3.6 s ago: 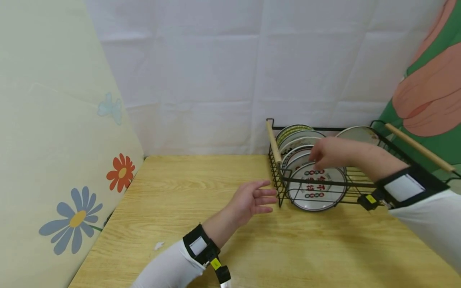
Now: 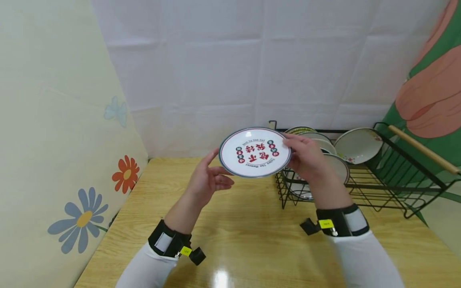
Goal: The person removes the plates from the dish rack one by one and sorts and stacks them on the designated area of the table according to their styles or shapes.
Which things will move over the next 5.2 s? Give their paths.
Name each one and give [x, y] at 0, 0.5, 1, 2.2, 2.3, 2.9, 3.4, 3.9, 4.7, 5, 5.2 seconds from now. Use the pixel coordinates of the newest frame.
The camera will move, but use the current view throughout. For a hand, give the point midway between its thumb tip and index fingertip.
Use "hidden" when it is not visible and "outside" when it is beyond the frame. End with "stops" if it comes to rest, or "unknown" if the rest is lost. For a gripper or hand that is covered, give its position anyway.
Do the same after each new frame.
white plate with red characters: [256, 152] [242, 163] [236, 167] [208, 145] [201, 142] [175, 152] [173, 167] [173, 170] stops
left hand: [228, 150] [226, 155] [222, 158] [192, 141] [186, 139] [166, 156] [165, 171] [167, 174] [169, 181] [165, 179] [164, 171]
right hand: [289, 136] [277, 147] [271, 152] [247, 142] [240, 140] [212, 153] [206, 171] [205, 177] [206, 180] [206, 176] [207, 167]

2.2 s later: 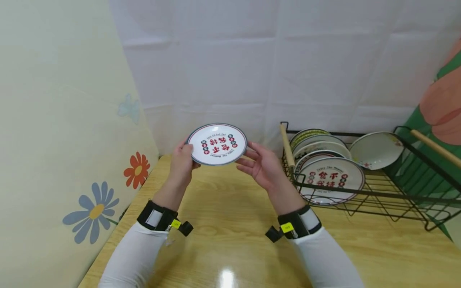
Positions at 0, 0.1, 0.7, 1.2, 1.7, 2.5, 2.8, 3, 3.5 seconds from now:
white plate with red characters: [217, 145] [209, 141] [185, 150] [182, 165] [182, 168] stops
left hand: [201, 140] [195, 138] [176, 154] [174, 169] [176, 172] [178, 179] [174, 176] [174, 168] [210, 162]
right hand: [256, 142] [249, 140] [220, 153] [214, 171] [213, 176] [214, 180] [215, 175] [215, 166] [238, 135]

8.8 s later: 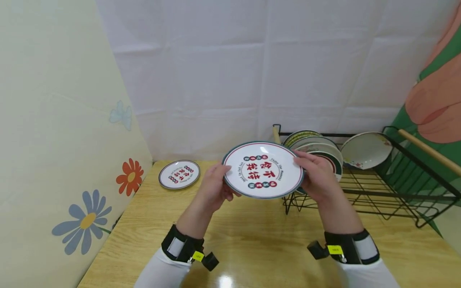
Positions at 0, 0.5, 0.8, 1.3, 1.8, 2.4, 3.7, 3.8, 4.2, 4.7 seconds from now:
white plate with red characters: [263, 170] [261, 170] [259, 168] [244, 153] [210, 138] [183, 153] [179, 171] stops
left hand: [244, 164] [242, 165] [240, 162] [226, 149] [197, 142] [173, 160] [170, 179] stops
right hand: [302, 153] [300, 154] [297, 153] [287, 145] [248, 141] [226, 163] [214, 188] stops

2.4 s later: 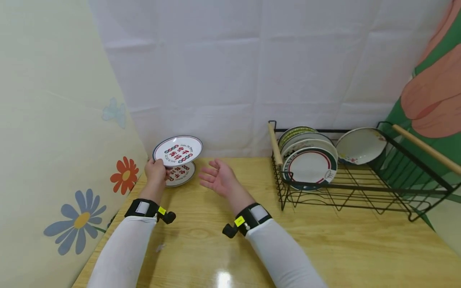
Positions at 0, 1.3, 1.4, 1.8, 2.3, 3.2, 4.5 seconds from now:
white plate with red characters: [178, 151] [174, 169] stops
left hand: [168, 158] [166, 177] stops
right hand: [221, 161] [210, 185] [209, 186] [209, 187] [210, 187] [223, 148] [318, 135]

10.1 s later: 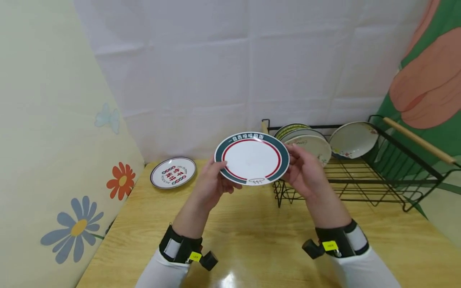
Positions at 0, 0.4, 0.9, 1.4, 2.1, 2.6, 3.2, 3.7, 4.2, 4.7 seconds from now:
plate with teal rim and red ring: [252, 158] [242, 149] [203, 136] [171, 153] [165, 170] [167, 173] [171, 173] stops
left hand: [238, 155] [230, 148] [195, 139] [165, 158] [157, 175] [158, 178] [163, 181] [157, 178] [181, 162] [217, 167]
right hand: [296, 145] [287, 143] [257, 143] [224, 160] [209, 179] [207, 183] [206, 187] [209, 181] [214, 157] [238, 137]

